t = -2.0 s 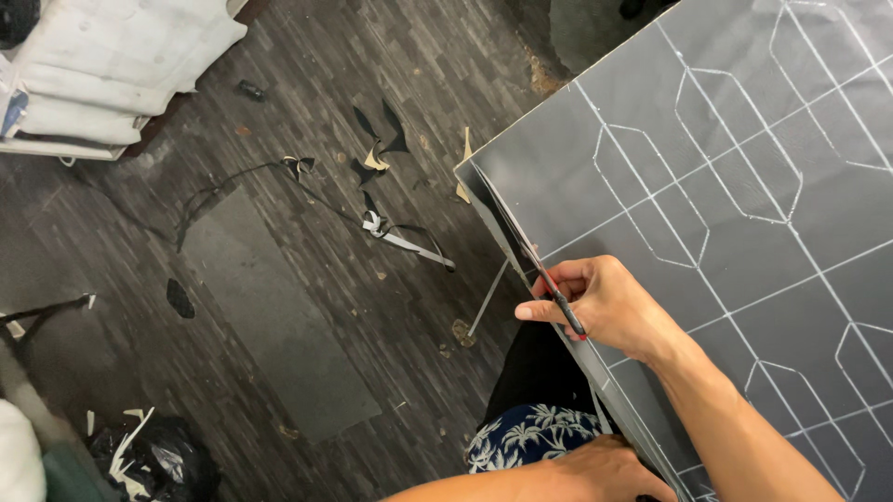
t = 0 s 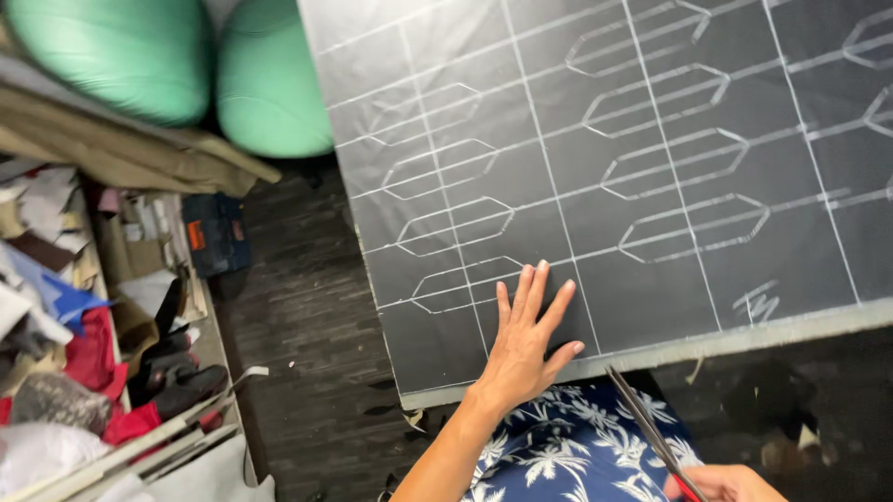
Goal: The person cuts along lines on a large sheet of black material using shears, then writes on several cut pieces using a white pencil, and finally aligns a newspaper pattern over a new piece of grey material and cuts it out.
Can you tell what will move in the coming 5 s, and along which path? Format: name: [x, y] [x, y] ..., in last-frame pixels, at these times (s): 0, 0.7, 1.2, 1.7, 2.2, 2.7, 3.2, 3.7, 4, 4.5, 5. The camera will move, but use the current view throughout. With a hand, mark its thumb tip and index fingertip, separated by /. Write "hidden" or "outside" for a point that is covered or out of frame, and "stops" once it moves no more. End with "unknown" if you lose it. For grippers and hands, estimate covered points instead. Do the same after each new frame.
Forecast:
shears with red and black handles: hidden [620, 425] [621, 426] [622, 426] [622, 425] [618, 413] [608, 387] [605, 366] [600, 343] [588, 301] [576, 265]

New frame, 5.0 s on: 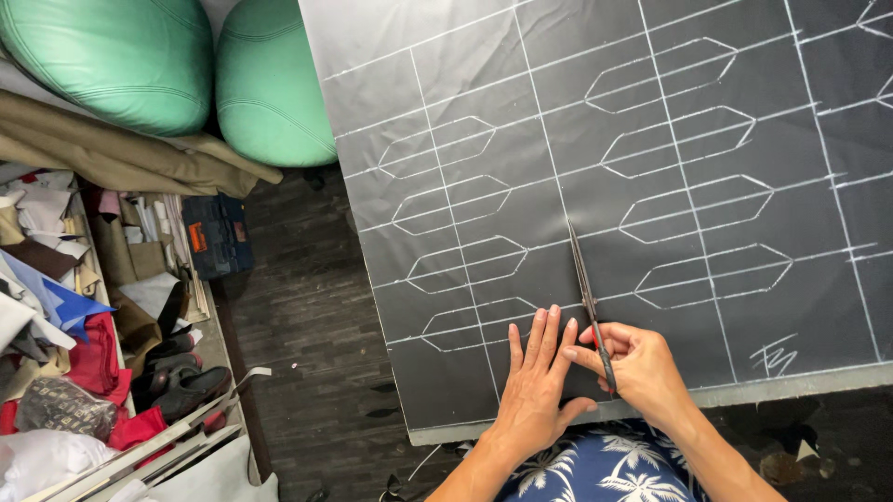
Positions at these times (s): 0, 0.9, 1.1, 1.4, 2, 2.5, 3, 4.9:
shears with red and black handles: [590, 307] [563, 210] [556, 179] [545, 143] [529, 90] [526, 82] [525, 80] [841, 416]
left hand: [594, 408]/[572, 322] [592, 408]/[564, 320] [591, 410]/[565, 322] [595, 402]/[564, 324] [567, 354]/[567, 325] [582, 358]/[569, 324] [567, 338]/[566, 316] [861, 356]/[845, 268]
right hand: [571, 349]/[580, 344] [542, 251]/[554, 253] [535, 222]/[548, 226] [525, 183]/[540, 189] [507, 128]/[524, 137] [503, 118]/[519, 129] [502, 118]/[520, 124] [845, 479]/[831, 460]

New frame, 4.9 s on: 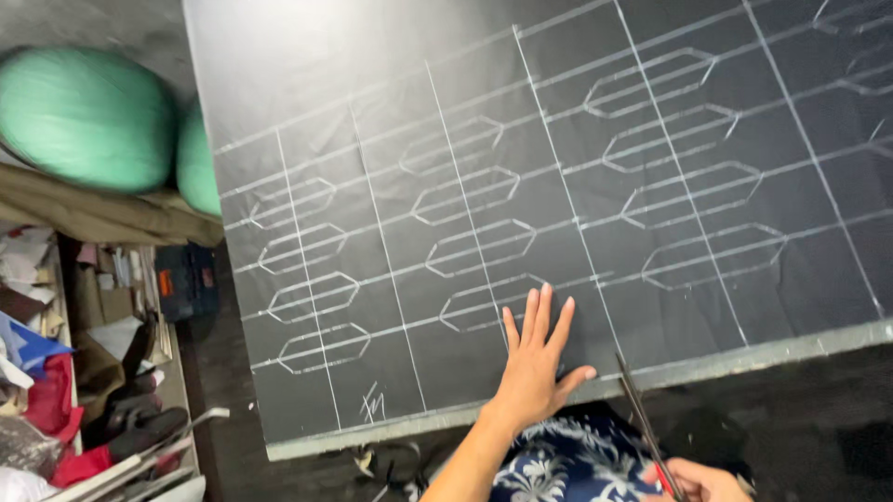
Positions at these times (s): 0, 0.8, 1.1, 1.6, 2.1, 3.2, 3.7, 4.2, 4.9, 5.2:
shears with red and black handles: [652, 439] [659, 457] [654, 453] [640, 424] [632, 396] [592, 272] [577, 223] [555, 154] [533, 90] [532, 85]
left hand: [592, 375]/[568, 301] [595, 384]/[570, 306] [593, 383]/[569, 306] [592, 386]/[569, 306] [592, 386]/[574, 307] [591, 388]/[589, 322] [592, 388]/[593, 321] [598, 395]/[595, 327] [596, 360]/[596, 332] [602, 353]/[591, 326]
right hand: [646, 498]/[646, 481] outside/[655, 491] outside/[654, 496] [620, 474]/[637, 464] [610, 441]/[628, 434] [574, 317]/[589, 318] [558, 261]/[570, 264] [535, 192]/[550, 199] [515, 124]/[532, 134] [513, 120]/[530, 129]

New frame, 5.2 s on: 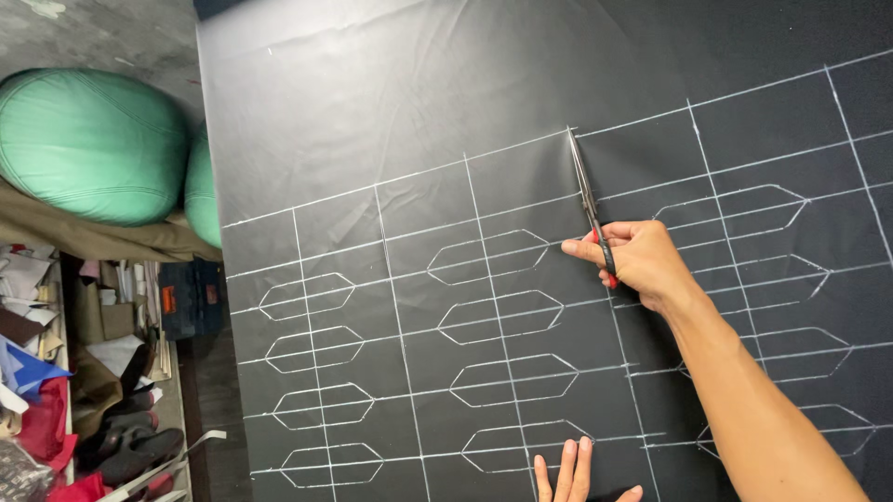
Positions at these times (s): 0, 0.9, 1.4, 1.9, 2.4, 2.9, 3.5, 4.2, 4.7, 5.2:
shears with red and black handles: [590, 208] [652, 300] [759, 412] outside outside outside outside outside outside outside
left hand: [638, 489]/[631, 464] [629, 477]/[615, 452] outside/[705, 439] outside outside outside outside outside outside outside
right hand: [566, 247]/[583, 254] [636, 351]/[644, 354] unknown

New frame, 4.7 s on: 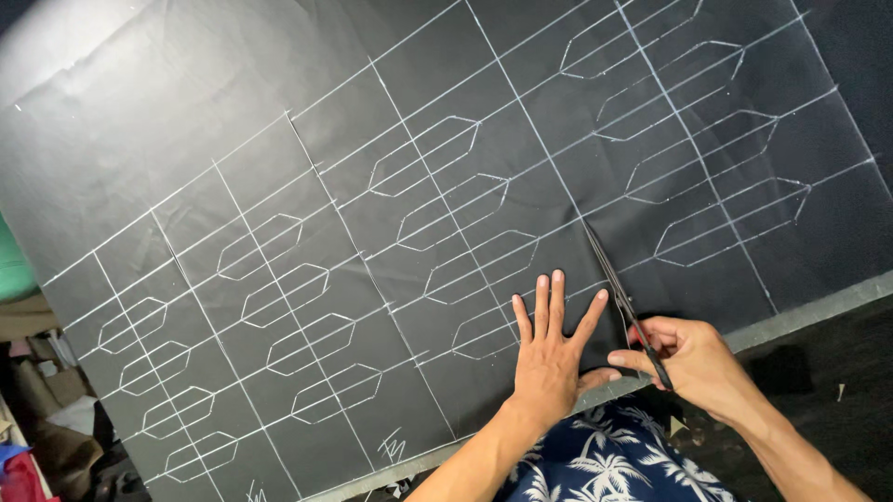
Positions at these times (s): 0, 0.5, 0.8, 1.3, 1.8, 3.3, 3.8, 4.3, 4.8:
shears with red and black handles: [624, 303] [598, 249] [583, 217] [552, 159] [526, 111] [506, 77] outside outside outside
left hand: [619, 378]/[602, 290] [619, 376]/[601, 294] [619, 376]/[605, 291] [620, 377]/[606, 292] [621, 383]/[609, 296] [618, 295]/[590, 273] unknown
right hand: [607, 353]/[628, 348] [586, 303]/[599, 299] [568, 267]/[581, 263] [537, 207]/[552, 203] [511, 160]/[530, 159] [494, 118]/[509, 121] [739, 50]/[749, 49] outside outside

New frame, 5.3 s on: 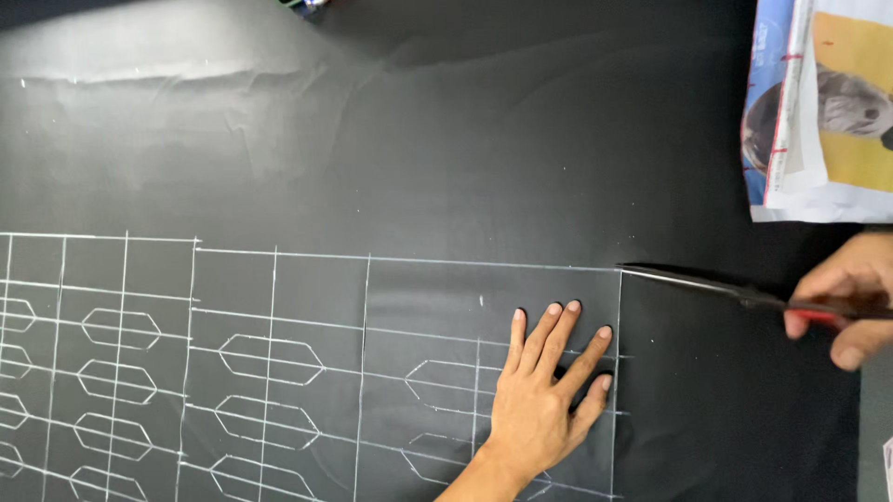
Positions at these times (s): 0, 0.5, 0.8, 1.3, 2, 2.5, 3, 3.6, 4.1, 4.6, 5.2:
shears with red and black handles: [760, 298] [755, 285] [753, 278] [742, 276] [690, 264] [643, 265] [590, 264] [589, 254] hidden hidden [586, 256]
left hand: [607, 382]/[608, 331] [607, 384]/[608, 334] [609, 385]/[609, 334] [612, 387]/[607, 335] [613, 388]/[607, 336] [612, 387]/[607, 333] [613, 387]/[604, 338] [563, 424]/[583, 392] outside/[546, 466] [470, 347]/[456, 304] [476, 347]/[463, 305]

